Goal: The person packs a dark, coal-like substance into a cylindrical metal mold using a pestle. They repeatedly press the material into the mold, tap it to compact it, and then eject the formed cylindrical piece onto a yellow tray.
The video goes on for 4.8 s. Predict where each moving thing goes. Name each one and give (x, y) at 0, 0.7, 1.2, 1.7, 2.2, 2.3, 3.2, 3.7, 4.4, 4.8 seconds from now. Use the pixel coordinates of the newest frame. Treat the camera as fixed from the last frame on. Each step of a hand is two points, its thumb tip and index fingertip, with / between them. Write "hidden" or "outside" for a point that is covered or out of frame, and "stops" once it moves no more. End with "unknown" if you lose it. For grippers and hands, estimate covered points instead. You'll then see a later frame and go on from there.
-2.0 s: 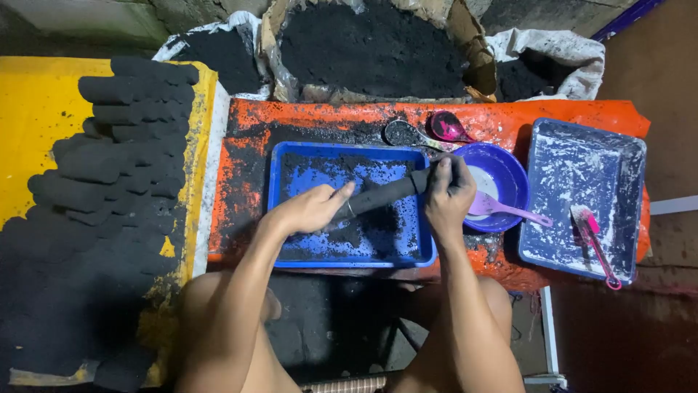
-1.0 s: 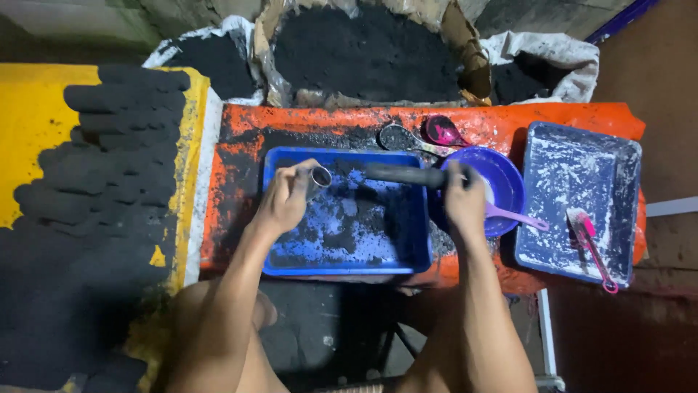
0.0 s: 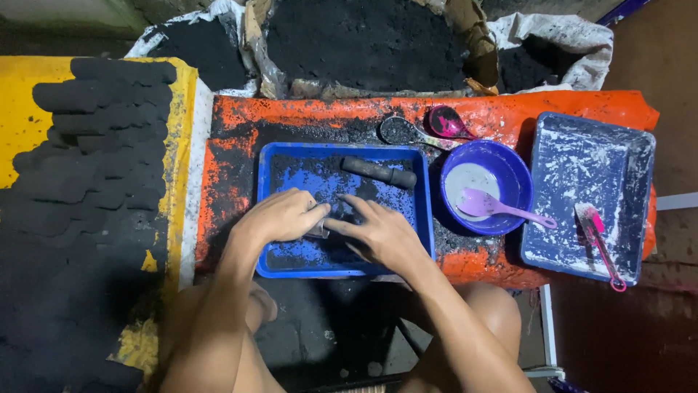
cylindrical metal tube mold: (316, 228) (324, 211) (323, 208) (322, 206) (331, 196) (331, 196) (341, 188) (333, 199) (330, 198) (323, 193)
left hand: (326, 208)/(295, 234) (327, 199)/(312, 208) (328, 186)/(297, 215) (329, 197)/(309, 210) (339, 187)/(330, 190) (340, 188)/(334, 189) (333, 198)/(347, 179) (328, 198)/(329, 187) (315, 199)/(322, 192) (304, 188)/(321, 179)
right hand: (350, 238)/(327, 223) (331, 241)/(320, 218) (338, 218)/(333, 210) (324, 232)/(324, 225) (353, 202)/(353, 201) (338, 212)/(340, 201) (350, 198)/(350, 200) (330, 217)/(332, 210) (345, 214)/(344, 212) (357, 197)/(352, 202)

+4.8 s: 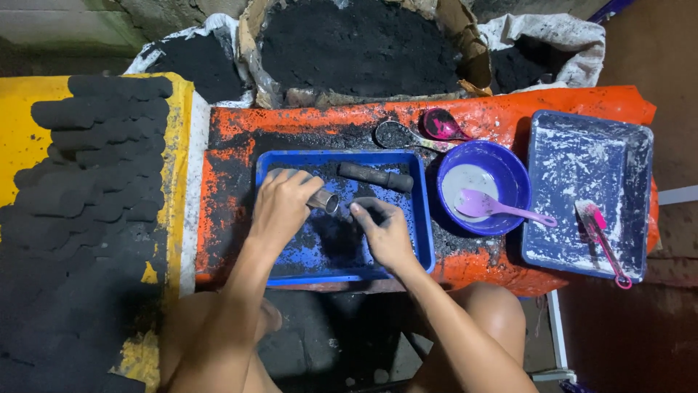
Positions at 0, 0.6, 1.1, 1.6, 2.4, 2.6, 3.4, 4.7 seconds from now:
cylindrical metal tube mold: (322, 200) (322, 204) (325, 201) (320, 207) (329, 206) (330, 206) (306, 174) (325, 214)
left hand: (302, 195)/(318, 186) (310, 203)/(317, 194) (311, 194)/(321, 193) (307, 213)/(320, 205) (311, 194)/(321, 196) (310, 195)/(322, 197) (324, 180)/(315, 158) (313, 216)/(324, 206)
right hand: (354, 203)/(349, 207) (334, 228)/(331, 217) (353, 205)/(356, 206) (336, 230)/(328, 218) (348, 211)/(348, 214) (342, 212)/(342, 218) (349, 196)/(349, 196) (326, 235)/(317, 214)

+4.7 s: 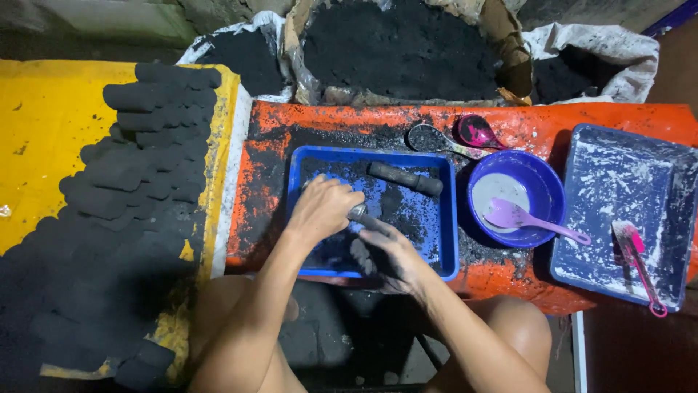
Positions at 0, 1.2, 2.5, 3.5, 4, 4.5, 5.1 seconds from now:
cylindrical metal tube mold: (354, 212) (358, 206) (357, 207) (357, 208) (322, 182) (350, 191) (337, 178)
left hand: (342, 212)/(354, 203) (351, 208)/(362, 195) (359, 214)/(362, 198) (346, 212)/(365, 194) (316, 146)/(318, 166) (361, 161)/(354, 169) (324, 143)/(326, 157)
right hand: (357, 231)/(349, 210) (389, 209)/(381, 215) (374, 216)/(371, 215) (380, 216)/(371, 217) (361, 234)/(354, 217) (336, 247)/(337, 227) (374, 224)/(365, 203)

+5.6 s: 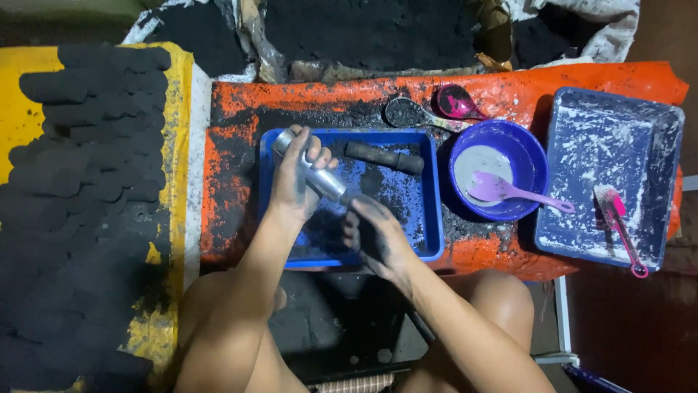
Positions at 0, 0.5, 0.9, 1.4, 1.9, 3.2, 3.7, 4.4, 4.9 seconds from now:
cylindrical metal tube mold: (311, 167) (304, 162) (307, 164) (325, 166) (315, 161) (314, 154) (314, 161) (417, 149) (431, 157)
left hand: (306, 131)/(302, 134) (296, 126)/(295, 145) (303, 126)/(296, 136) (325, 128)/(322, 142) (304, 120)/(307, 140) (315, 120)/(315, 132) (319, 132)/(301, 141) (385, 185)/(380, 189) (407, 224)/(409, 194)
right hand: (352, 203)/(344, 199) (350, 219)/(340, 193) (337, 213)/(330, 204) (356, 190)/(349, 189) (332, 207)/(332, 194) (354, 205)/(342, 190) (338, 214)/(333, 198) (421, 145)/(437, 139) (433, 147)/(451, 143)

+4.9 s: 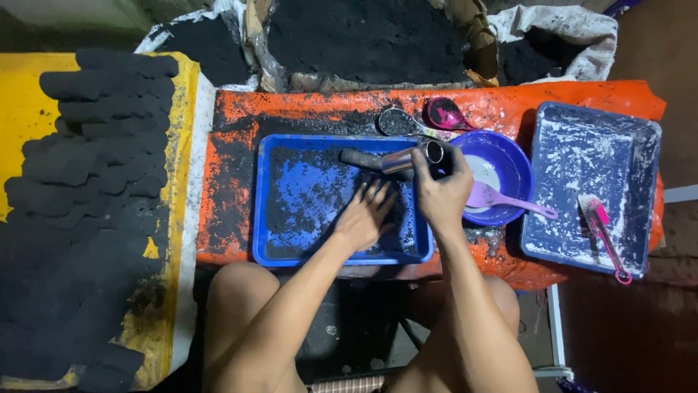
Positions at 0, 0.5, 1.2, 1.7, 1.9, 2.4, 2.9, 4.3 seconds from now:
cylindrical metal tube mold: (412, 158) (403, 171) (391, 187) (390, 184) (385, 184) (375, 186) (362, 194) (364, 196)
left hand: (395, 226)/(397, 197) (344, 196)/(353, 181) (333, 223)/(290, 200) (331, 176)/(288, 151) (324, 163)/(291, 149) (314, 156)/(299, 161) (323, 181)/(311, 184) (354, 202)/(357, 174)
right hand: (414, 148)/(431, 146) (390, 175)/(405, 163) (379, 193)/(390, 179) (376, 190)/(388, 176) (371, 192)/(383, 176) (366, 194)/(375, 178) (363, 210)/(366, 187) (354, 211)/(359, 189)

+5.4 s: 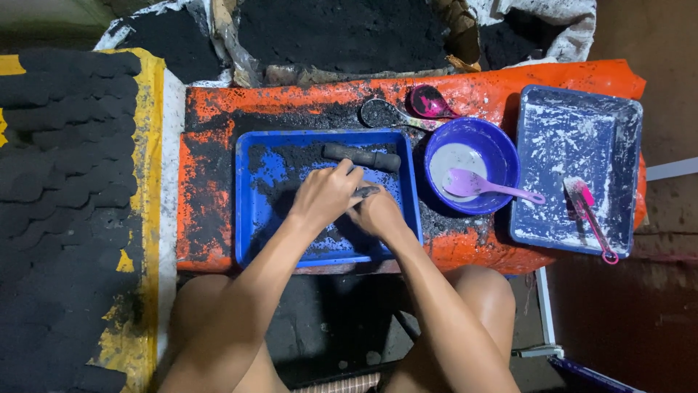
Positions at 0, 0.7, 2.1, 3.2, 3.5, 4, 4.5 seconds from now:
left hand: (359, 195)/(355, 180) (369, 190)/(368, 177) (345, 173)/(323, 145) (361, 194)/(355, 170) (362, 197)/(357, 172) (373, 185)/(372, 165) (343, 221)/(299, 172)
right hand: (338, 207)/(357, 198) (344, 209)/(358, 198) (343, 201)/(352, 181) (343, 201)/(350, 196) (341, 201)/(352, 194) (344, 204)/(354, 197) (339, 204)/(349, 193)

